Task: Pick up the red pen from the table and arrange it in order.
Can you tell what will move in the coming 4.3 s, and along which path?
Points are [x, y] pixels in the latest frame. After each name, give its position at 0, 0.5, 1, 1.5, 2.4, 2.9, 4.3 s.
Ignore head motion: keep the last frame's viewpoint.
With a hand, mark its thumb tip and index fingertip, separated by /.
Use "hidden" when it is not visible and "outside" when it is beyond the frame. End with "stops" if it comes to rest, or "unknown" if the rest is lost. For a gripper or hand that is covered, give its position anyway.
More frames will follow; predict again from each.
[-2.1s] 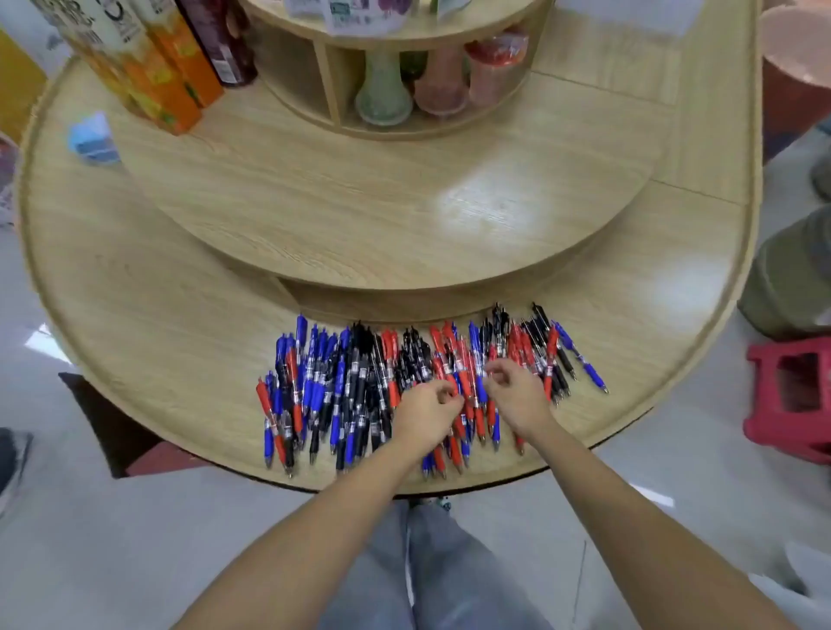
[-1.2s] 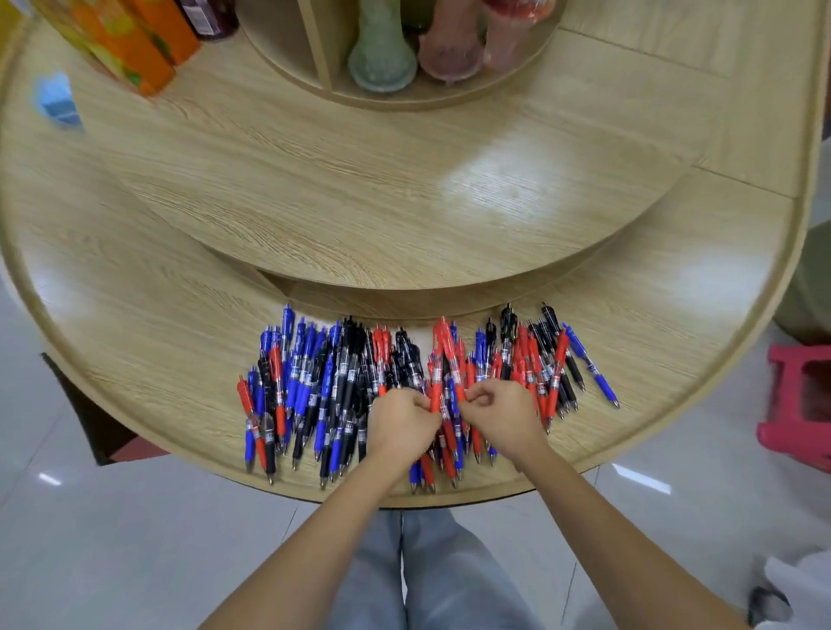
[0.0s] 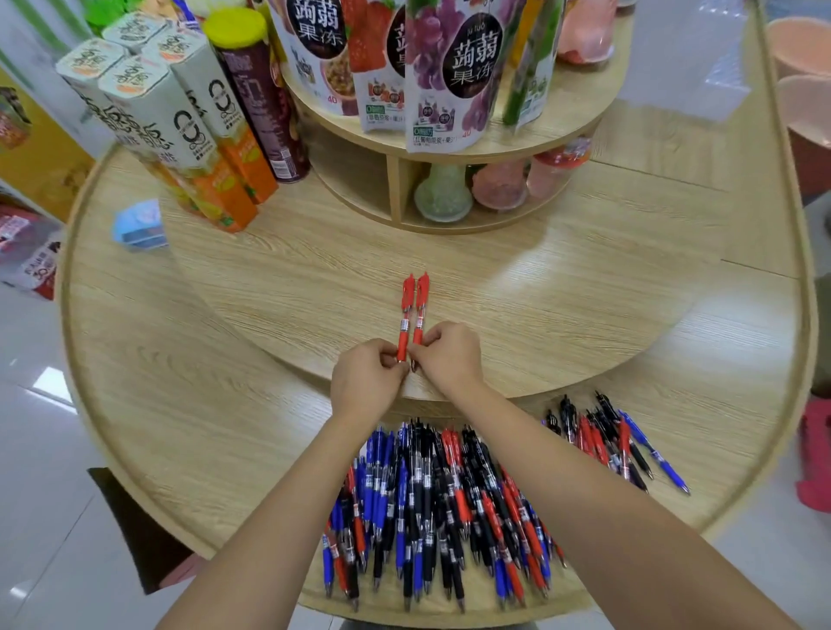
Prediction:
red pen: hidden [506, 553] [503, 543] [507, 541] [386, 332] [398, 323] [397, 319]
red pen: hidden [530, 521] [524, 536] [524, 534] [455, 340] [428, 326] [425, 325]
left hand: [405, 360]/[399, 351] [451, 434]/[455, 438] [527, 567]/[499, 591] [514, 568]/[519, 582] [386, 339]/[379, 346] [399, 330]/[392, 327] [459, 510]/[459, 520]
right hand: [412, 344]/[418, 350] [512, 432]/[503, 425] [523, 519]/[532, 520] [533, 529]/[540, 547] [457, 356]/[457, 369] [421, 331]/[432, 331] [539, 538]/[534, 531]

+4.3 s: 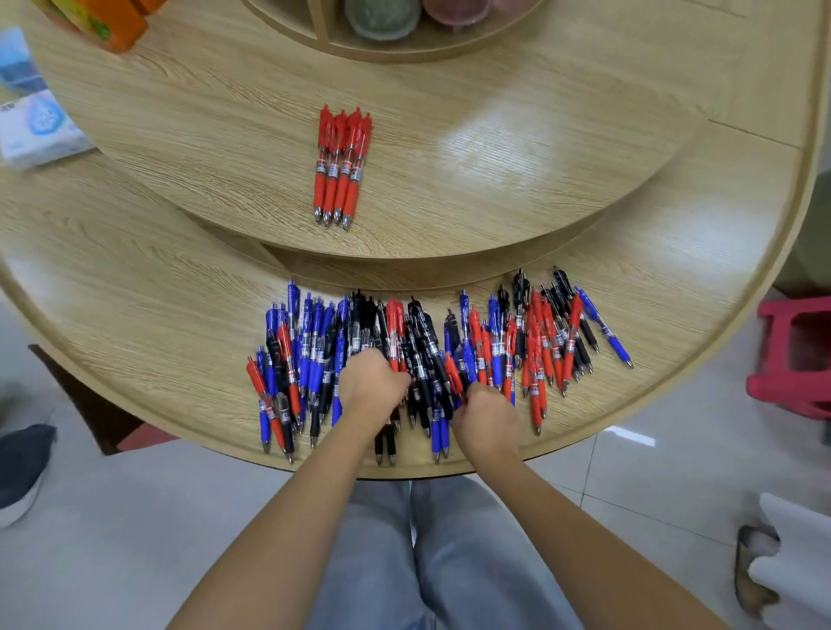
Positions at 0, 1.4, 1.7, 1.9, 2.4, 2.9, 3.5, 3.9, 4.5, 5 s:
red pen: [393, 346] [282, 173] [308, 168] stops
red pen: [462, 397] [368, 179] stops
red pen: hidden [393, 347] [393, 347] [393, 347] [393, 347] [393, 347] [398, 359] [374, 347] [294, 178] [301, 176]
red pen: hidden hidden hidden hidden hidden [412, 332] [420, 346] [404, 338] [374, 184] [374, 185]
left hand: [396, 378]/[393, 385] [288, 207]/[277, 187] [312, 199]/[305, 184] [289, 203]/[286, 188] [383, 313]/[383, 301] [405, 325]/[395, 299] [407, 330]/[398, 318] [380, 321]/[377, 296] [298, 136]/[287, 116] [299, 180]/[297, 157]
right hand: [474, 404]/[471, 398] [364, 172]/[369, 168] [360, 167]/[371, 168] [376, 171]/[383, 164] [401, 308]/[406, 308] [409, 324]/[412, 317] [429, 319]/[430, 313] [416, 308]/[413, 289] [377, 133]/[387, 132] [381, 175]/[385, 161]

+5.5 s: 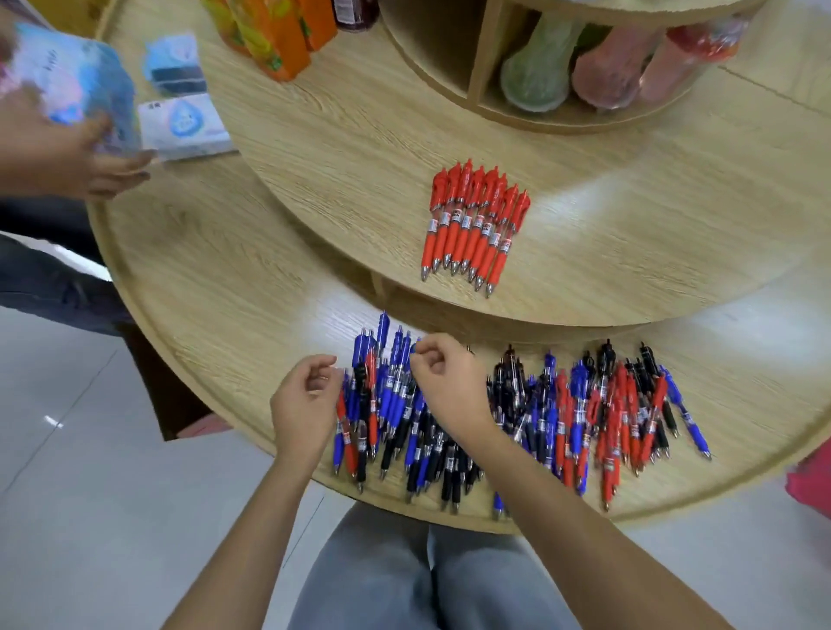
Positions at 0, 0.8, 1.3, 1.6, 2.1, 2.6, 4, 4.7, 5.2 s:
red pen: [345, 429] [341, 429] [343, 431] [346, 433] [349, 404] [434, 236] [433, 225] stops
red pen: [373, 400] [378, 407] [376, 411] [377, 412] [386, 395] [522, 258] [501, 242] [501, 242] hidden
red pen: hidden hidden hidden hidden [608, 461] hidden [616, 456] [633, 462] [536, 286]
red pen: [653, 418] [653, 418] [653, 418] [653, 418] [653, 418] hidden [652, 420] [662, 408] [598, 286]
left hand: [338, 375]/[336, 363] [347, 405]/[339, 390] [347, 403]/[336, 379] [349, 403]/[340, 378] [357, 376]/[337, 348] [458, 199]/[439, 179] [635, 444]/[615, 442] [646, 450]/[653, 444] [550, 266]/[528, 225]
right hand: [414, 357]/[408, 350] [370, 383]/[375, 354] [376, 382]/[388, 364] [374, 384]/[385, 366] [379, 372]/[384, 342] [531, 221]/[549, 200] [665, 428]/[671, 427] [669, 421]/[668, 415] [597, 290]/[602, 284]

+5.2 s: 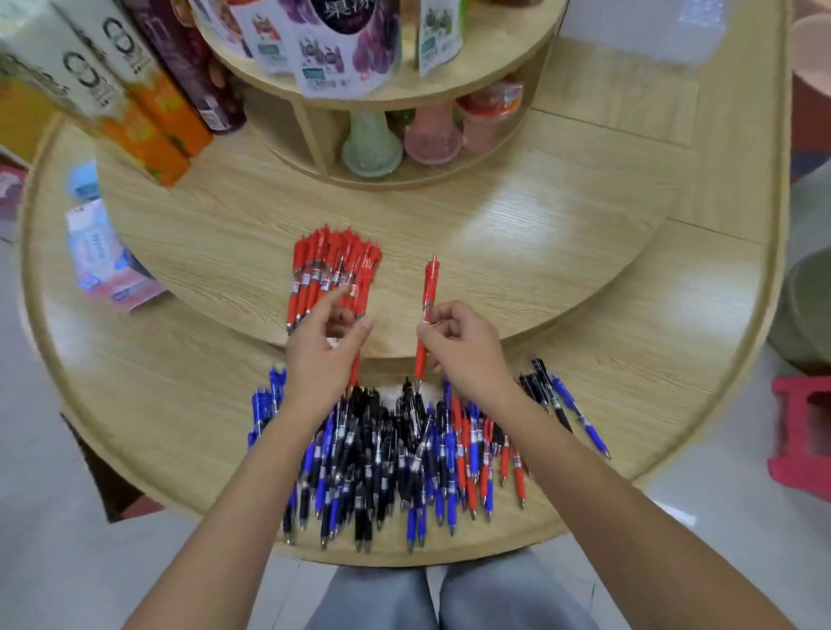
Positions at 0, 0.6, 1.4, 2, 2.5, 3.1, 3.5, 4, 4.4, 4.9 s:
red pen: [358, 327] [315, 272] [333, 277] [333, 277] [333, 277] [333, 277] [333, 277] hidden hidden hidden
red pen: [426, 317] [337, 280] hidden hidden hidden hidden hidden hidden hidden hidden
red pen: hidden hidden hidden [509, 431] [511, 429] [515, 438] [409, 355] [373, 289] stops
red pen: hidden hidden hidden [526, 429] [535, 439] [532, 428] [459, 362] [392, 285] [384, 290] [384, 290]
left hand: [363, 309]/[345, 277] [315, 264]/[303, 253] [491, 446]/[490, 448] [502, 454]/[498, 439] [518, 463]/[498, 450] [512, 450]/[508, 449] [407, 378]/[402, 362] [369, 292]/[361, 283] [397, 330]/[399, 321] [509, 447]/[498, 450]
right hand: [413, 322]/[416, 316] [332, 272]/[346, 271] [526, 412]/[521, 419] [525, 437]/[536, 433] [530, 436]/[539, 452] [526, 434]/[531, 438] [449, 374]/[451, 374] [390, 286]/[393, 289] [414, 299]/[411, 294] [525, 406]/[525, 412]

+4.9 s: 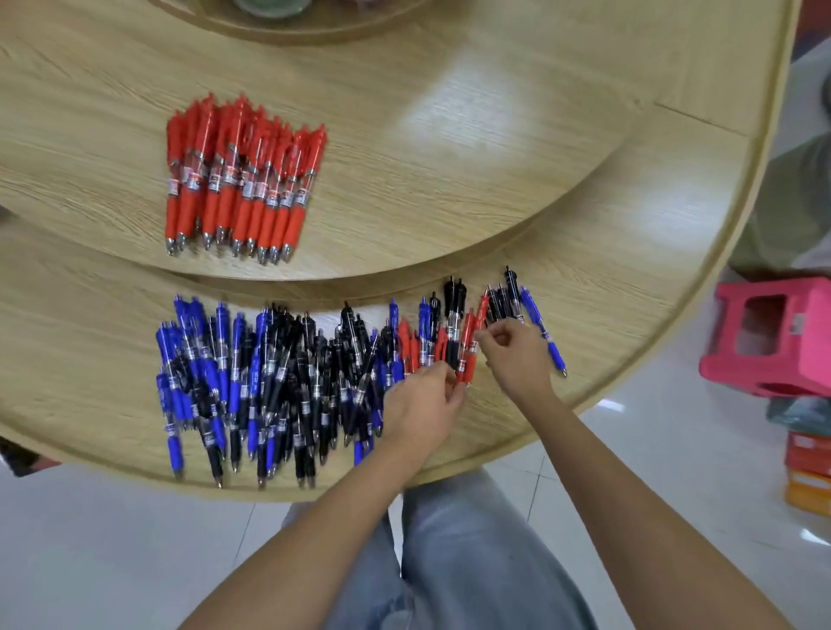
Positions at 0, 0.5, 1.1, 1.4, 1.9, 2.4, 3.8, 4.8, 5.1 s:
red pen: [465, 347] [470, 346] [428, 321] [263, 225] [245, 172] [258, 186] [258, 186] hidden hidden
red pen: [476, 338] [485, 334] [482, 293] [338, 225] [293, 187] hidden hidden hidden hidden
red pen: hidden hidden [406, 378] [406, 378] [406, 378] [406, 378] [395, 356] [252, 182] [256, 185]
red pen: hidden hidden hidden [411, 390] [411, 390] [411, 390] [423, 373] [294, 196] [287, 193]
left hand: [464, 376]/[453, 378] [455, 381]/[454, 381] [421, 352]/[425, 349] [269, 269]/[269, 261] [247, 188]/[232, 199] [345, 340]/[350, 331] [402, 346]/[390, 321] [259, 148]/[237, 101] [249, 164]/[243, 135]
right hand: [483, 330]/[482, 336] [467, 340]/[484, 348] [462, 283]/[460, 286] [308, 228]/[357, 178] [270, 181]/[288, 158] [399, 286]/[390, 278] [422, 349]/[421, 320] [291, 153]/[306, 138] [290, 174]/[296, 149]

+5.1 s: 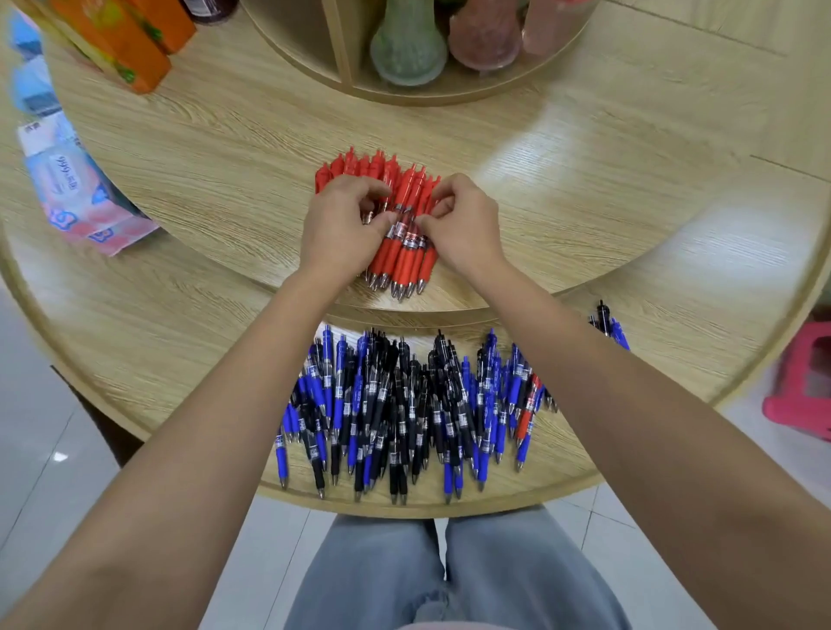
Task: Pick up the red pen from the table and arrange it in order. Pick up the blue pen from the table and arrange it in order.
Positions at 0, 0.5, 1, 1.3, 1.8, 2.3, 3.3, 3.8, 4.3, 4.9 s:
red pen: [528, 408] [528, 408] [540, 379] [539, 391] [528, 383] [446, 389] [437, 231] [441, 235] [453, 239] [453, 239]
blue pen: [279, 437] [279, 437] [279, 437] [279, 437] [279, 437] [279, 437] hidden hidden [275, 413] [271, 418]
left hand: [392, 210]/[387, 186] [468, 324]/[479, 314] [531, 424]/[517, 411] [534, 423]/[523, 417] [387, 402]/[349, 373] [410, 439]/[381, 390] [318, 412]/[321, 388] [266, 409]/[266, 391] [283, 422]/[271, 413] [277, 425]/[273, 421]
right hand: [421, 219]/[429, 197] [547, 294]/[544, 286] [531, 377]/[544, 392] [539, 383]/[553, 402] [525, 374]/[532, 378] [445, 375]/[442, 374] [410, 212]/[429, 207] [410, 219]/[427, 210] [314, 375]/[321, 368] [311, 368]/[324, 379]

